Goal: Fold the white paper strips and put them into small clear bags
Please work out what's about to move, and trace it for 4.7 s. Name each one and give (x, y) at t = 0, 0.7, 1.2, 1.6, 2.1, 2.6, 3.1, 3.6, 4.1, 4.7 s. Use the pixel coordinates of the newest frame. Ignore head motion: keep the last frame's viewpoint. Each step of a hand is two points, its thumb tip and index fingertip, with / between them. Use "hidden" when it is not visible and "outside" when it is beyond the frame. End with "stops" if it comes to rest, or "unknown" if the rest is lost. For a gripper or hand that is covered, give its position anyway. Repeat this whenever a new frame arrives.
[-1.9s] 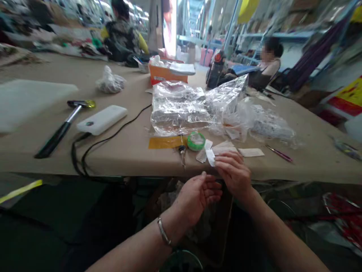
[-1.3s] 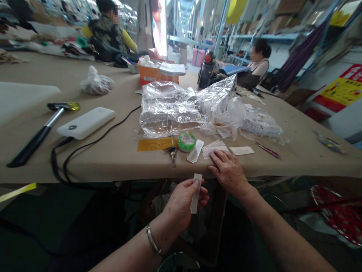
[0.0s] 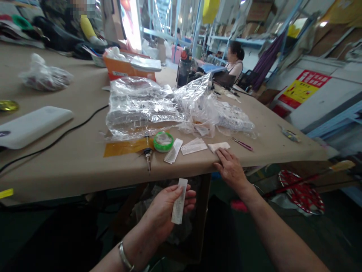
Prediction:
white paper strip: (179, 201) (174, 202) (169, 205) (172, 219) (171, 225) (165, 217) (162, 213) (152, 192) (150, 186) (151, 185)
white paper strip: (219, 147) (171, 205) hidden hidden hidden hidden hidden hidden hidden hidden
left hand: (187, 187)/(189, 187) (181, 189)/(180, 188) (175, 190)/(178, 192) (181, 202)/(185, 210) (184, 210)/(184, 223) (175, 203)/(177, 210) (169, 199)/(172, 206) (155, 191)/(160, 192) (147, 180)/(151, 183) (147, 176)/(151, 181)
right hand: (215, 162)/(216, 150) (178, 214)/(170, 217) (174, 219)/(166, 221) (182, 210)/(174, 191) (179, 215)/(171, 206) (173, 203)/(168, 192) (170, 193)/(171, 196) (156, 185)/(157, 188) (155, 179)/(154, 182) (154, 176)/(155, 179)

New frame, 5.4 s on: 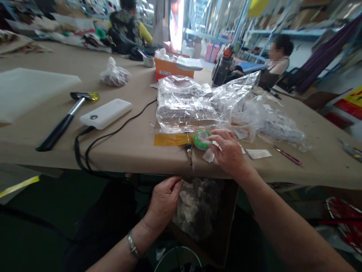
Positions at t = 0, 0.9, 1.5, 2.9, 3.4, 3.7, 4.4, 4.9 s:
white paper strip: (210, 154) (211, 187) (210, 196) (218, 200) (216, 201) (215, 202) (214, 208) (219, 218)
white paper strip: hidden (233, 148) (234, 160) (221, 200) hidden hidden hidden hidden
white paper strip: hidden hidden (262, 153) (267, 164) (216, 203) hidden hidden hidden
left hand: (183, 181)/(186, 178) (217, 176)/(217, 178) (215, 184)/(217, 184) (223, 188)/(225, 188) (222, 188)/(222, 187) (221, 187)/(223, 189) (223, 199)/(225, 204) (230, 209)/(229, 215)
right hand: (209, 142)/(208, 142) (219, 202)/(213, 200) (234, 167)/(231, 165) (270, 173)/(264, 170) (220, 210)/(214, 211) (220, 214)/(213, 214) (221, 192)/(222, 193) (225, 211)/(218, 205)

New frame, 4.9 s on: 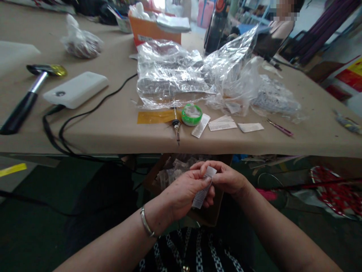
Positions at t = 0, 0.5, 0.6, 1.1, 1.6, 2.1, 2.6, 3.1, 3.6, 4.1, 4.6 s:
white paper strip: (204, 187) (196, 180) (196, 180) (191, 179) (181, 161) (177, 154) (178, 153) (178, 163) hidden hidden hidden
white paper strip: hidden hidden hidden hidden hidden hidden hidden hidden (198, 126) (203, 137) (199, 162)
left hand: (216, 179)/(215, 184) (205, 172)/(207, 175) (206, 172)/(207, 176) (199, 168)/(200, 175) (186, 160)/(189, 163) (176, 149)/(178, 153) (175, 147)/(178, 151) (177, 155)/(181, 159) (176, 161)/(178, 156) (197, 155)/(200, 160) (204, 155)/(206, 155)
right hand: (210, 181)/(204, 176) (203, 171)/(198, 158) (202, 170)/(198, 158) (199, 164)/(198, 161) (184, 157)/(185, 159) (180, 150)/(181, 154) (180, 148)/(181, 151) (183, 156)/(182, 157) (197, 144)/(195, 130) (206, 147)/(202, 148) (211, 140)/(215, 126)

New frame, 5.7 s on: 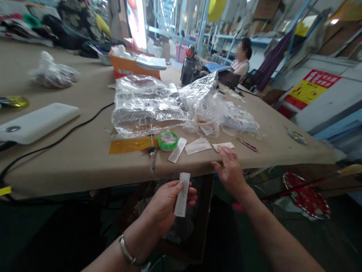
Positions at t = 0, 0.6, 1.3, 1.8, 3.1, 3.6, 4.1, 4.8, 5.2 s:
white paper strip: (182, 195) (183, 198) (175, 199) (183, 215) (172, 215) (169, 213) (160, 208) (154, 185) (154, 184)
white paper strip: (223, 147) (215, 165) (173, 208) hidden hidden hidden hidden hidden hidden
left hand: (186, 184)/(190, 186) (187, 187)/(192, 189) (182, 186)/(183, 188) (192, 201)/(196, 209) (181, 201)/(184, 206) (177, 197)/(182, 203) (168, 194)/(173, 199) (151, 180)/(155, 182) (151, 178)/(155, 181)
right hand: (212, 164)/(214, 149) (218, 174)/(213, 172) (182, 212)/(174, 208) (191, 208)/(183, 199) (179, 195)/(171, 187) (178, 192)/(176, 184) (166, 188)/(169, 191) (157, 179)/(158, 183) (158, 177)/(158, 181)

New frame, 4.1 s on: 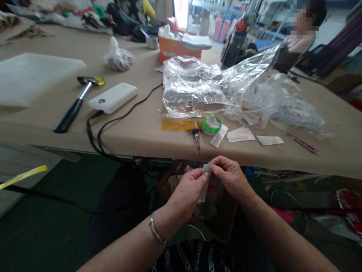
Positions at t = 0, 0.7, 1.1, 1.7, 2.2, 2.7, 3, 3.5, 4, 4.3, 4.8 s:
white paper strip: (205, 182) (199, 161) (199, 160) (193, 165) hidden hidden hidden hidden hidden hidden hidden
white paper strip: hidden hidden hidden hidden (217, 138) (221, 151) (216, 168) (215, 178) (218, 179) (219, 180) (216, 183)
white paper strip: hidden hidden hidden hidden hidden hidden (245, 131) (242, 145) (221, 181) (223, 181) (220, 182)
left hand: (213, 172)/(215, 178) (197, 156)/(199, 159) (197, 154)/(199, 158) (195, 159)/(196, 161) (193, 165)/(196, 166) (216, 160)/(220, 164) (221, 161)/(223, 161) (218, 166)/(222, 166) (222, 164)/(225, 167) (226, 169)/(226, 168) (221, 172)/(223, 172)
right hand: (210, 166)/(211, 170) (202, 156)/(202, 160) (203, 155)/(202, 158) (217, 141)/(212, 138) (216, 148)/(217, 141) (225, 164)/(221, 163) (228, 173)/(224, 161) (242, 154)/(237, 152) (224, 186)/(218, 188) (223, 190)/(217, 189) (265, 156)/(265, 146)

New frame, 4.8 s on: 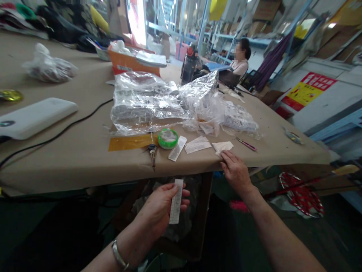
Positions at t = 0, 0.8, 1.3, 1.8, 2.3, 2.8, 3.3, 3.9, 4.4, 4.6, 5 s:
white paper strip: (176, 201) (171, 204) (171, 206) (170, 213) (170, 220) (165, 216) (159, 216) (150, 204) (153, 187) (153, 186) (153, 184)
white paper strip: (223, 148) (168, 208) hidden hidden hidden hidden hidden hidden hidden hidden hidden
left hand: (181, 188)/(184, 187) (177, 189)/(178, 188) (177, 189)/(180, 189) (180, 198)/(182, 204) (182, 206)/(182, 215) (178, 202)/(178, 208) (171, 199)/(170, 208) (162, 192)/(164, 195) (152, 181)/(155, 186) (151, 180)/(155, 184) (151, 177)/(155, 181)
right hand: (221, 162)/(219, 153) (177, 213)/(171, 217) (181, 206)/(179, 197) (176, 193)/(179, 193) (176, 209)/(167, 203) (172, 201)/(165, 189) (166, 194)/(168, 197) (156, 187)/(159, 189) (157, 180)/(158, 183) (157, 178)/(158, 182) (158, 176)/(158, 180)

